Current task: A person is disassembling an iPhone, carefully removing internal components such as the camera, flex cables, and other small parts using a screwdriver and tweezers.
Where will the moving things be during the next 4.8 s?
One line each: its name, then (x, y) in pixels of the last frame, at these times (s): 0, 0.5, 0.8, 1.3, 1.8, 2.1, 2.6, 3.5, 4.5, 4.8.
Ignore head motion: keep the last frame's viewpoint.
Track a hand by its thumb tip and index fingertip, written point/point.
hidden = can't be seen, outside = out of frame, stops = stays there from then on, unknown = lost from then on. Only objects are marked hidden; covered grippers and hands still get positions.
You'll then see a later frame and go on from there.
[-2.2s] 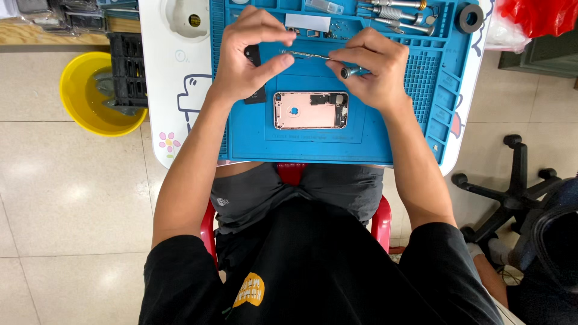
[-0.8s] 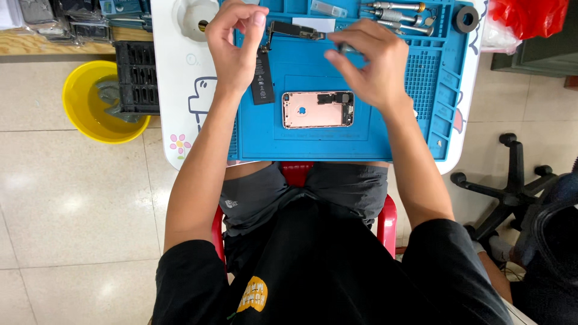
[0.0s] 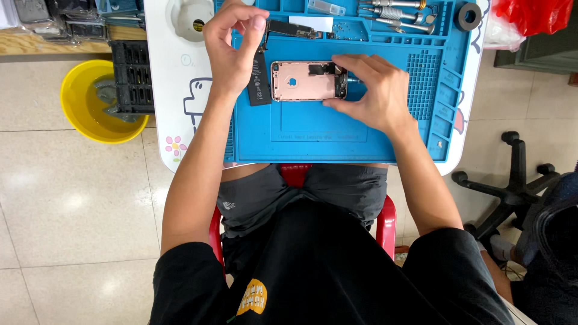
blue precision screwdriver: (352, 79) (333, 77) (329, 76) (329, 81) (330, 92) (339, 91) (351, 84) (353, 77) stops
left hand: (258, 19)/(267, 21) (260, 19)/(268, 21) (259, 21)/(268, 21) (258, 21)/(268, 19) (260, 21)/(266, 24) (258, 21)/(265, 23) (260, 21)/(268, 24) (268, 24)/(273, 23) (318, 109)/(316, 73) (317, 110)/(327, 72)
right hand: (323, 98)/(334, 59) (313, 75)/(317, 68) (324, 70)/(320, 74) (331, 74)/(319, 75) (308, 108)/(316, 80) (313, 106)/(315, 67) (324, 108)/(329, 64) (334, 78)/(337, 72) (326, 113)/(336, 68) (326, 112)/(338, 68)

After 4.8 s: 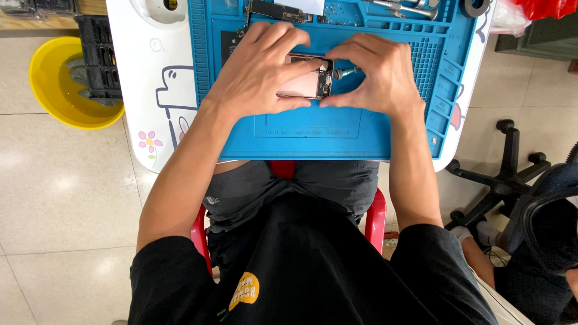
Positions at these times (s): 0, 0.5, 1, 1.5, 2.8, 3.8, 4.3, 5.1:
blue precision screwdriver: (347, 72) (342, 74) (333, 70) (334, 68) (398, 49) stops
curved silver tweezers: hidden hidden hidden hidden (395, 86) (362, 85) stops
left hand: (306, 104)/(318, 62) (310, 103)/(305, 67) (308, 100)/(308, 64) (308, 102)/(309, 66) (309, 98)/(317, 50) (312, 92)/(318, 49) (312, 93)/(315, 52) (313, 98)/(316, 55)
right hand: (315, 107)/(329, 58) (317, 106)/(325, 67) (308, 109)/(324, 65) (310, 111)/(326, 66) (390, 85)/(397, 87) (350, 81)/(350, 75) stops

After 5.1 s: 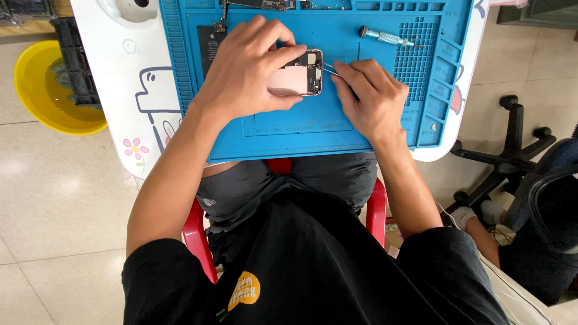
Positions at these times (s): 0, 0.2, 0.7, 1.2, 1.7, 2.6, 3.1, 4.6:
curved silver tweezers: (347, 79) (347, 81) (346, 82) (346, 78) (344, 70) (341, 71) (341, 72) (331, 74)
left hand: (301, 94)/(300, 48) (302, 95)/(301, 50) (301, 98)/(300, 50) (302, 99)/(300, 50) (301, 101)/(299, 49) (301, 101)/(299, 40) (301, 98)/(299, 72) (299, 94)/(294, 75)

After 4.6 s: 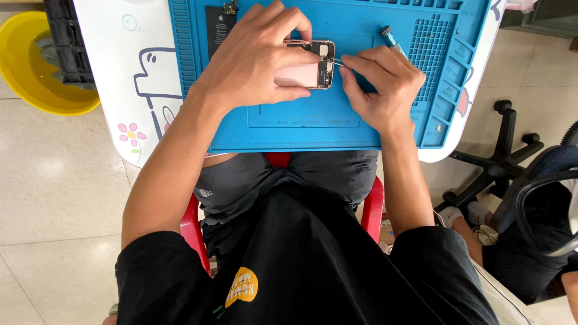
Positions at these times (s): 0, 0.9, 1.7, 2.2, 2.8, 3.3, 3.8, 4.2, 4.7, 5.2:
blue precision screwdriver: (396, 46) (396, 46) (396, 46) (396, 46) (396, 46) (373, 84) (383, 47) (360, 60) (350, 63) (345, 67)
curved silver tweezers: (350, 67) (351, 67) (353, 66) (364, 66) (430, 36) (427, 50) stops
left hand: (310, 87)/(307, 66) (309, 88)/(304, 69) (309, 87)/(323, 54) (309, 91)/(318, 54) (309, 93)/(318, 54) (307, 93)/(318, 53) (307, 92)/(321, 52) (306, 95)/(321, 54) (306, 94)/(317, 56) (306, 95)/(316, 58)
right hand: (344, 62)/(342, 62) (347, 60)/(343, 63) (346, 58)/(343, 59) (352, 60)/(351, 56) (414, 33)/(409, 30) (366, 77)/(368, 75) (397, 41)/(407, 23) (366, 52)/(369, 34) (352, 54)/(352, 38) (353, 54)/(353, 40)

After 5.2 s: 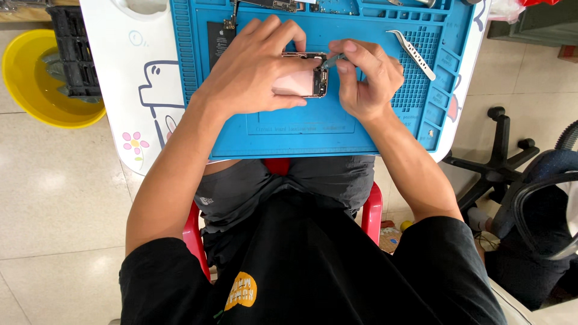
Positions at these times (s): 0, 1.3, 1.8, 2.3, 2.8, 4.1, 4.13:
right hand: (346, 60)/(345, 47) (341, 60)/(341, 39) (337, 61)/(336, 52) (339, 60)/(344, 47) (337, 59)/(339, 42) (328, 60)/(345, 48) (330, 60)/(344, 48)

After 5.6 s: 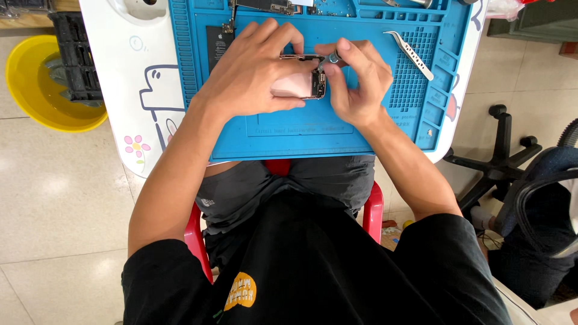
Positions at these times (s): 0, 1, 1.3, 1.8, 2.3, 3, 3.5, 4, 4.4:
blue precision screwdriver: (331, 59) (334, 52) (334, 50) (334, 51) (336, 52) (337, 52) (382, 24) (389, 2) outside
left hand: (303, 100)/(312, 66) (304, 101)/(311, 67) (305, 101)/(311, 67) (303, 101)/(311, 65) (303, 98)/(312, 67) (304, 101)/(312, 65) (302, 105)/(311, 66) (313, 88)/(311, 47) (339, 20)/outside
right hand: (331, 58)/(339, 44) (333, 56)/(341, 35) (323, 52)/(342, 31) (329, 53)/(344, 33) (322, 53)/(342, 35) (336, 55)/(350, 33) (381, 30)/(421, 7) (400, 2)/outside (404, 2)/outside

